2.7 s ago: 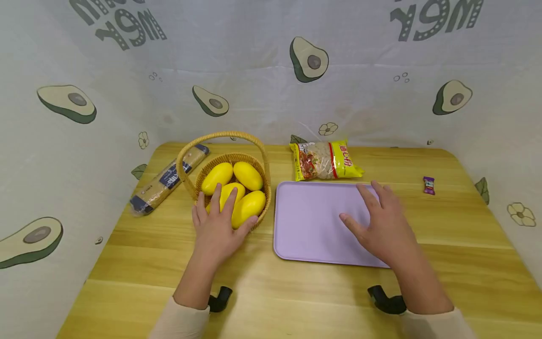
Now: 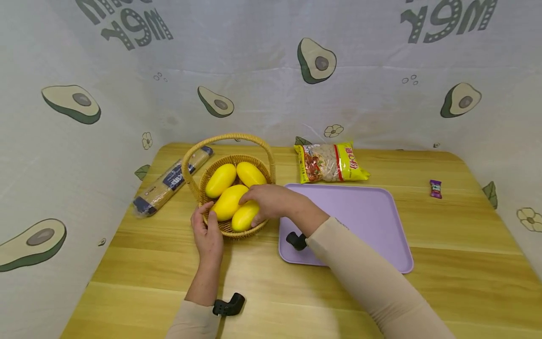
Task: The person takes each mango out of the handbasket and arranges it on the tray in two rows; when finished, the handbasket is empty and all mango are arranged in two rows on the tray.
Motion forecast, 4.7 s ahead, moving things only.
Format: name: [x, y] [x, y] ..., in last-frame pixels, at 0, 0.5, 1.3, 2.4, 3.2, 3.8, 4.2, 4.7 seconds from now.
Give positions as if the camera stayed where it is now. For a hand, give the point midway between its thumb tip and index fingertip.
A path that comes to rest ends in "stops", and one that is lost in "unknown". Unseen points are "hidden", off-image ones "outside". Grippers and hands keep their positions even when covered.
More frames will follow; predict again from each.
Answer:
yellow mango: [246, 215] [245, 213] [243, 210] [241, 219] [294, 235] [303, 194] [296, 193] [292, 194]

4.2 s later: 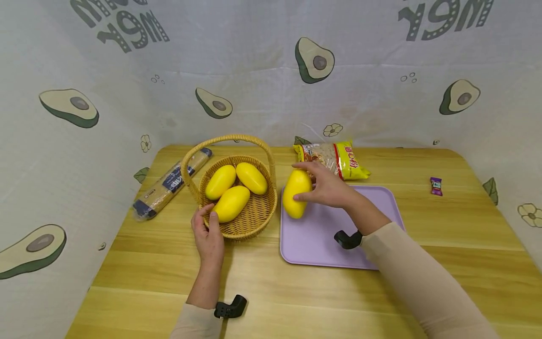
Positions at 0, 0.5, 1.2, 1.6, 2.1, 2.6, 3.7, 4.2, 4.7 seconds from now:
right hand: [303, 182] [300, 184] [301, 184] [302, 182] [303, 181] [304, 181] [258, 227] [236, 204] [234, 197]

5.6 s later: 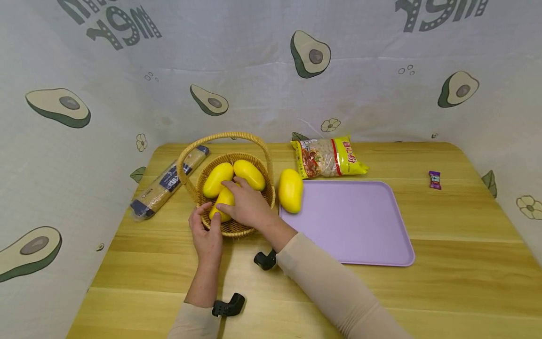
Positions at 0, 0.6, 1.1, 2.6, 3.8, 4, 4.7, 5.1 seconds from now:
yellow mango: [224, 202] [223, 202] [224, 203] [250, 204] [346, 186] [355, 182] [361, 185] [356, 188]
right hand: [228, 194] [230, 195] [230, 196] [257, 197] [355, 171] [365, 168] [378, 166] [369, 174]

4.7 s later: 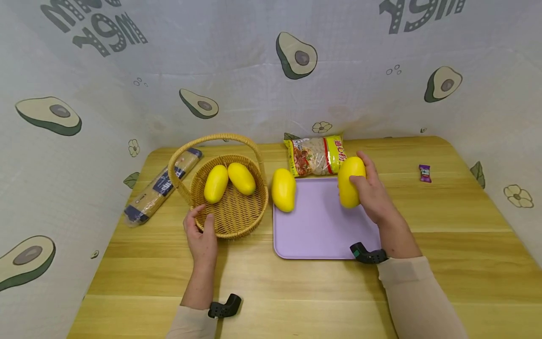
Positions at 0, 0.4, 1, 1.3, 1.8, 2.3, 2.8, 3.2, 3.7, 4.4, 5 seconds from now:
right hand: [367, 162] [359, 170] [352, 177] [354, 176] [357, 177] [358, 176] [346, 178] [294, 212] [231, 198] [210, 177] [209, 176]

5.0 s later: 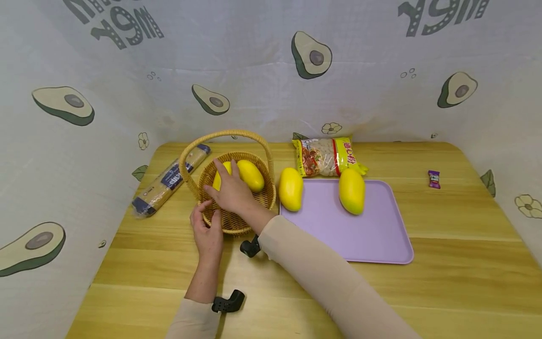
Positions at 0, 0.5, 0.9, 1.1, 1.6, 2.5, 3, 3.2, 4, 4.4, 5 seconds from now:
yellow mango: [222, 178] [222, 177] [222, 177] [221, 177] [217, 176] [258, 219] [289, 223] [296, 219] [299, 223] [294, 232] [295, 233]
right hand: [218, 173] [223, 176] [224, 176] [223, 177] [221, 177] [264, 226] [300, 227] [308, 221] [309, 222] [303, 229] [304, 230]

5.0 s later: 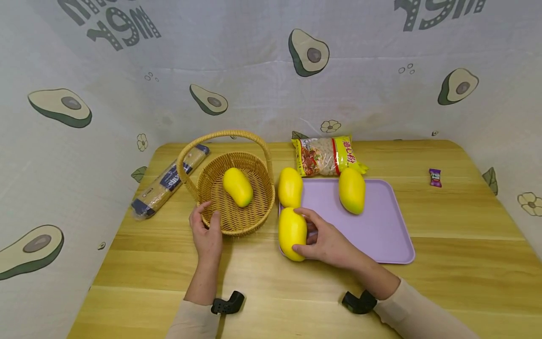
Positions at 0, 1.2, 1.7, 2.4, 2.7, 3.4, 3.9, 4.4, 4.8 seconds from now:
yellow mango: [238, 186] [238, 186] [238, 186] [238, 186] [238, 186] [238, 186] [222, 185] stops
right hand: [303, 230] [306, 229] [315, 222] [256, 240] [242, 209] [231, 177] [229, 170] [232, 173] [232, 175]

